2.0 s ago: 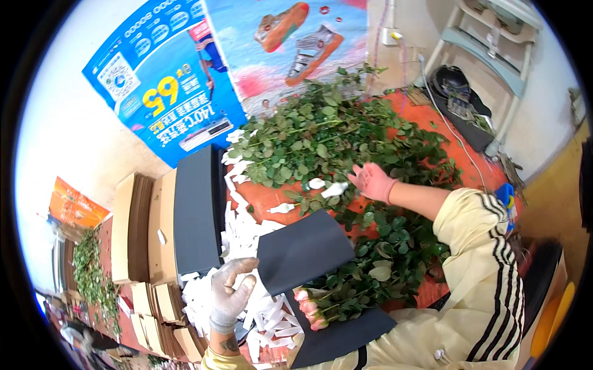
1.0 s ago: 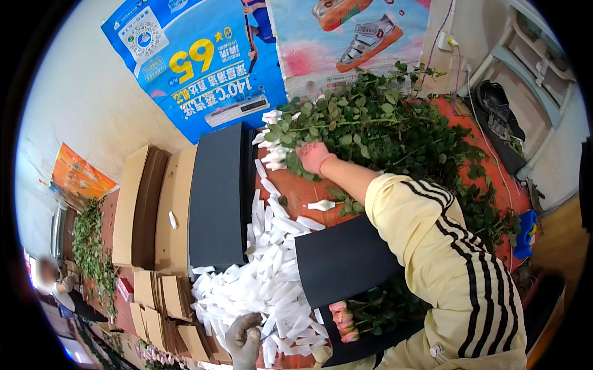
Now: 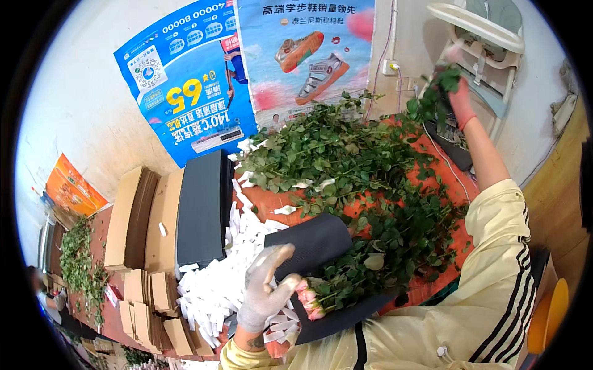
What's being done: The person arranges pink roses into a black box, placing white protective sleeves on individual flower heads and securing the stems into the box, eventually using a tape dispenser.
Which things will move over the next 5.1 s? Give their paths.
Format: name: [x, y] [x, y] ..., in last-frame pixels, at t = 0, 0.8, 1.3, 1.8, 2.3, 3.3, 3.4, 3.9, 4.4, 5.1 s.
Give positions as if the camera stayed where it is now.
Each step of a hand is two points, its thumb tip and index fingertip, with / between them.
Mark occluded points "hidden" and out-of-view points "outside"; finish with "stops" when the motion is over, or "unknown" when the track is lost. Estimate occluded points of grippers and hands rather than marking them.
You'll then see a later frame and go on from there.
black corrugated wrapping sheet: [313, 242] [313, 242] [313, 242] [313, 242] [313, 242] [313, 242] [313, 242] [306, 248] [329, 284] [334, 275]
pink rose: [450, 67] [299, 265] [364, 235] [477, 174] [290, 285] [300, 280] [299, 280] [299, 279] hidden hidden
white mesh flower sleeve: [454, 52] [296, 268] [242, 284] hidden hidden hidden hidden hidden hidden hidden
left hand: [292, 277]/[284, 250] [293, 274]/[282, 266] [235, 287]/[233, 288] [301, 308]/[297, 293] [322, 313]/[310, 290] [327, 311]/[313, 287] [325, 310]/[312, 286] [297, 304]/[310, 293] [301, 320]/[292, 295] [238, 324]/[228, 314]
right hand: [445, 71]/[440, 62] [333, 263]/[319, 245] [373, 236]/[365, 218] [421, 197]/[425, 189] [314, 283]/[303, 278] [323, 277]/[313, 274] [321, 278]/[311, 275] [328, 218]/[333, 205] [388, 262]/[362, 253] [341, 312]/[327, 302]

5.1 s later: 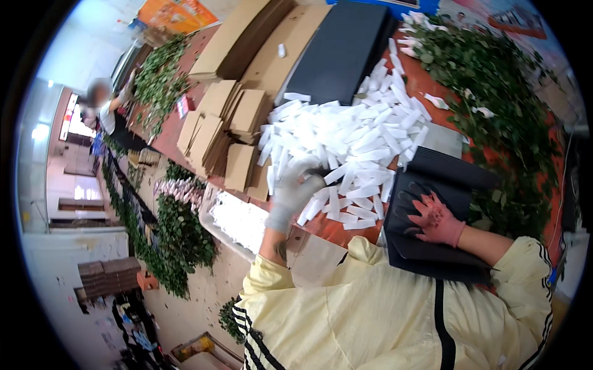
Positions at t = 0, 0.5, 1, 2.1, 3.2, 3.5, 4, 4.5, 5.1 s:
black corrugated wrapping sheet: [435, 199] [442, 198] [435, 192] [445, 216] stops
small brown cardboard piece: hidden [228, 148] [416, 219] [422, 204] stops
pink rose in white sleeve: hidden hidden hidden hidden hidden [407, 57] [408, 55] [440, 77] [485, 99]
left hand: [320, 185]/[315, 167] [241, 162]/[227, 155] [401, 242]/[413, 218] [403, 249]/[411, 237] [407, 248]/[407, 241] [405, 248]/[409, 244] [398, 245]/[403, 243] stops
right hand: [416, 239]/[411, 219] [414, 237]/[413, 214] [425, 230]/[421, 199] [437, 202]/[441, 202] [443, 50]/[446, 52] [435, 59]/[437, 58] [433, 60]/[435, 59] [505, 93]/[505, 87] [517, 115]/[518, 109]

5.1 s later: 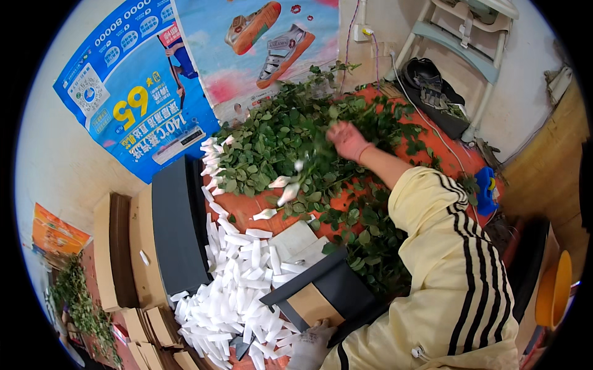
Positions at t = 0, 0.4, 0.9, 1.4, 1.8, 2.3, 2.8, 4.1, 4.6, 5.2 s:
pink rose in white sleeve: hidden hidden hidden hidden hidden hidden [222, 188] [323, 319] [328, 324] [325, 327]
pink rose in white sleeve: [298, 166] [308, 95] [273, 250] [264, 217] [293, 236] stops
pink rose in white sleeve: [289, 193] [345, 57] [284, 224] [295, 217] stops
left hand: [333, 339]/[336, 328] [339, 341]/[337, 330] [335, 336]/[339, 329] [336, 337]/[338, 328] [335, 337]/[338, 331] [334, 338]/[338, 329] [336, 338]/[339, 331] [342, 348]/[332, 329] [315, 307]/[313, 292] [312, 318]/[309, 293]
right hand: [336, 140]/[332, 134] [374, 69]/[368, 63] [308, 189]/[307, 187] [320, 164]/[313, 162] [285, 180]/[284, 169] [322, 214]/[316, 206] [250, 174]/[245, 163] [368, 291]/[361, 290] [366, 299]/[359, 297] [352, 318]/[340, 312]

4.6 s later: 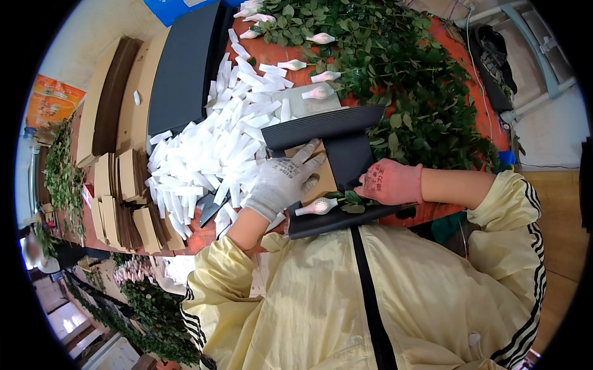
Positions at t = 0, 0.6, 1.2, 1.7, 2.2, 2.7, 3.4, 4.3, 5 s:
pink rose in white sleeve: [318, 92] [318, 92] [318, 92] [318, 92] [318, 92] [318, 92] [344, 10] [303, 194] [315, 191]
pink rose in white sleeve: [326, 77] [326, 77] [326, 77] [326, 77] [326, 77] [326, 77] [352, 24] [308, 180] [311, 164]
left hand: [313, 178]/[318, 159] [304, 192]/[312, 159] [302, 200]/[312, 161] [326, 238]/[322, 209] [331, 237]/[319, 207] [328, 239]/[320, 209] [323, 238]/[315, 212] [330, 231]/[325, 208] [325, 236]/[321, 209]
right hand: [371, 192]/[363, 188] [347, 209]/[337, 197] [340, 204]/[333, 196] [336, 204]/[324, 197] [334, 194]/[326, 188] [333, 164]/[317, 150] [389, 37]/[385, 33] [350, 182]/[340, 169] [351, 191]/[335, 184]

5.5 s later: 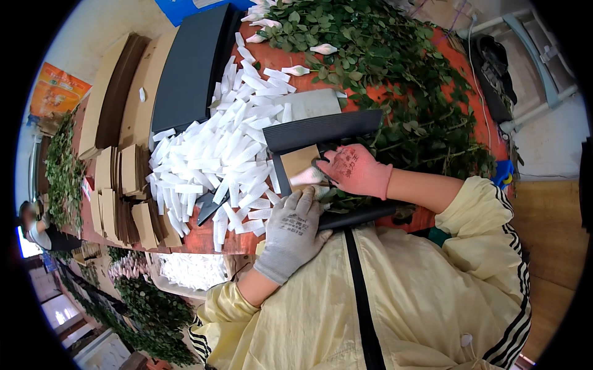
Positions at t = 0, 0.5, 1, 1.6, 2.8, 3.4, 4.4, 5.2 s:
pink rose in white sleeve: [324, 49] [324, 49] [324, 49] [324, 49] [301, 159] [316, 166] hidden hidden
pink rose in white sleeve: hidden hidden hidden hidden hidden hidden [261, 34] [262, 78]
left hand: [327, 233]/[315, 201] [281, 185]/[280, 169] [287, 188]/[284, 165] [315, 209]/[315, 190] [325, 214]/[315, 181] [317, 198]/[310, 159] [321, 202]/[311, 167] [321, 201]/[312, 166]
right hand: [333, 179]/[326, 165] [334, 182]/[321, 171] [338, 179]/[323, 168] [347, 97]/[338, 88] [343, 167]/[336, 157] [345, 174]/[329, 163] [311, 46]/[312, 46] [316, 61]/[313, 57]

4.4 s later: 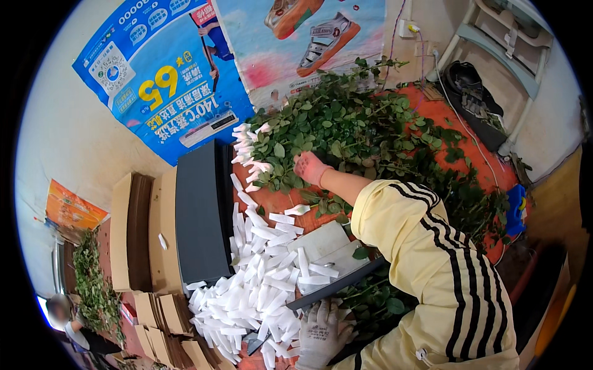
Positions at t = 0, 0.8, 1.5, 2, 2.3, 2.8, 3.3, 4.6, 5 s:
pink rose in white sleeve: [254, 177] [269, 219] [264, 225] [267, 229] [267, 229] hidden hidden hidden hidden
pink rose in white sleeve: hidden hidden hidden hidden hidden [273, 172] [239, 149] [506, 25] [316, 308]
right hand: [303, 171]/[304, 170] [312, 184]/[309, 179] [324, 195]/[319, 188] [317, 184]/[313, 180] [327, 191]/[322, 187] [323, 139]/[327, 129] [343, 195]/[343, 191] [493, 45]/[493, 39] [415, 246]/[397, 241]

